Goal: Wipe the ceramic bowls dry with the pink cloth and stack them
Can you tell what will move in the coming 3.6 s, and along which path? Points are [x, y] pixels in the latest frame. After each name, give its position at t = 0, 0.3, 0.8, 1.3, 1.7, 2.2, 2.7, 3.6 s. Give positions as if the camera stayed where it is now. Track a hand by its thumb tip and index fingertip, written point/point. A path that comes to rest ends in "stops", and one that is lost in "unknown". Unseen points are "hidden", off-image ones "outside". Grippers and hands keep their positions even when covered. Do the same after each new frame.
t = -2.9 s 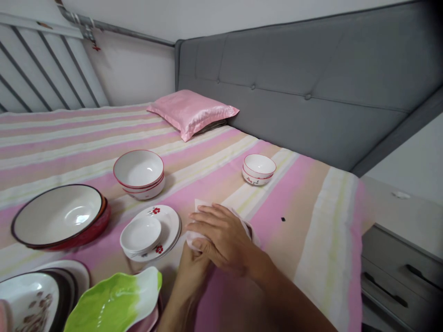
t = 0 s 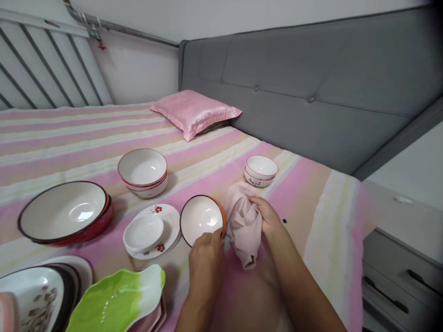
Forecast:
orange ceramic bowl with white inside: [203, 219] [207, 218] [209, 214] [211, 212] [212, 216] [210, 215] [216, 215] [212, 217]
pink cloth: [243, 222] [256, 195] [230, 235] [236, 237] [243, 199] [212, 216] [223, 214] [218, 224]
left hand: [214, 239]/[221, 234] [216, 241]/[224, 232] [227, 244]/[236, 241] [215, 235]/[220, 230] [209, 233]/[192, 219] [202, 231]/[191, 222] [207, 230]/[203, 218] [217, 227]/[204, 212]
right hand: [245, 197]/[245, 192] [267, 183]/[266, 174] [224, 209]/[222, 188] [234, 228]/[230, 210] [253, 196]/[259, 185] [214, 221]/[205, 211] [217, 243]/[205, 219] [229, 230]/[225, 214]

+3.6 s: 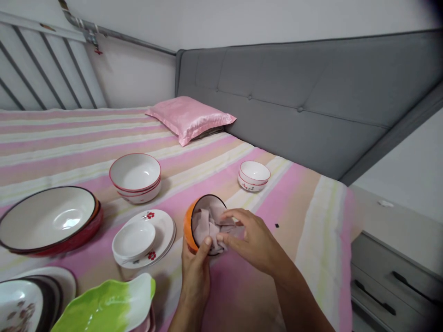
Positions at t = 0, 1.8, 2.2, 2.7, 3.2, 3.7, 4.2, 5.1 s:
orange ceramic bowl with white inside: [206, 223] hidden [220, 239] [209, 232] [211, 231] [213, 237] [211, 239] [208, 242]
pink cloth: [211, 231] [225, 229] [235, 226] [224, 228] [227, 228] [228, 233] [219, 229] [224, 236]
right hand: [222, 236]/[219, 220] [221, 219]/[212, 206] [224, 217]/[218, 213] [219, 210]/[216, 216] [218, 213]/[214, 213] [220, 221]/[212, 215] [211, 215]/[212, 221] [217, 228]/[203, 222]

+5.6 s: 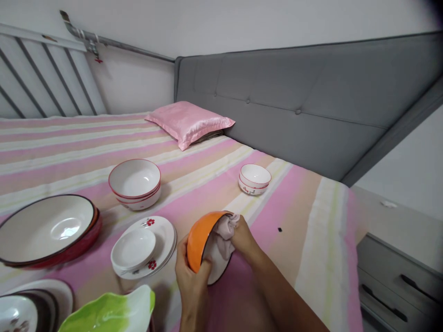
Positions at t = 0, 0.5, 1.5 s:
orange ceramic bowl with white inside: [209, 244] [211, 246] [216, 250]
right hand: [216, 224]/[212, 222] [224, 224]/[220, 218] [222, 229]/[218, 212]

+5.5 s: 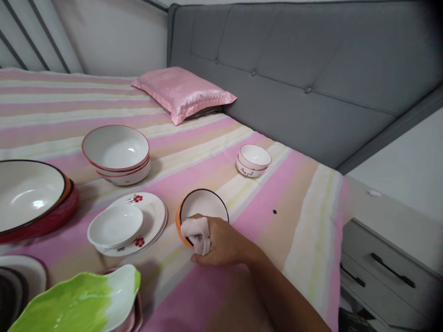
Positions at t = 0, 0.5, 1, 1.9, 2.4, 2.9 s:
orange ceramic bowl with white inside: hidden [202, 207] [207, 207] [201, 220] [216, 226] hidden
pink cloth: hidden [209, 217] [239, 195] [227, 212] [232, 207] [201, 220]

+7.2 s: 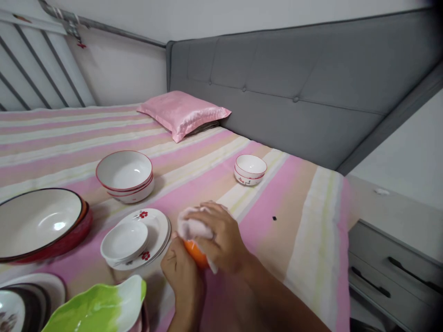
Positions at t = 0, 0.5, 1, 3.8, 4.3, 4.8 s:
pink cloth: [195, 227] [206, 222] [203, 223] [210, 216] [211, 214] [202, 217]
right hand: [194, 237]/[183, 221] [203, 220]/[191, 208] [199, 221]/[189, 211] [207, 217]/[199, 208] [206, 216]/[200, 203] [197, 223]/[190, 212]

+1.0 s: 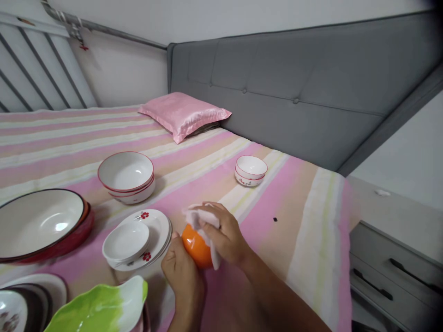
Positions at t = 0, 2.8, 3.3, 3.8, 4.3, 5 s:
orange ceramic bowl with white inside: [197, 246] [199, 241] [196, 238] [197, 243] [199, 234] [204, 244]
pink cloth: [204, 224] [211, 217] [212, 215] [204, 217] [219, 219] [210, 216]
left hand: [179, 232]/[189, 243] [177, 232]/[187, 248] [170, 235]/[183, 240] [176, 234]/[189, 243] [169, 234]/[182, 235] [187, 232]/[192, 226]
right hand: [201, 222]/[190, 212] [208, 217]/[200, 209] [208, 217]/[201, 204] [199, 223]/[192, 213] [217, 203]/[209, 204] [208, 226]/[204, 212]

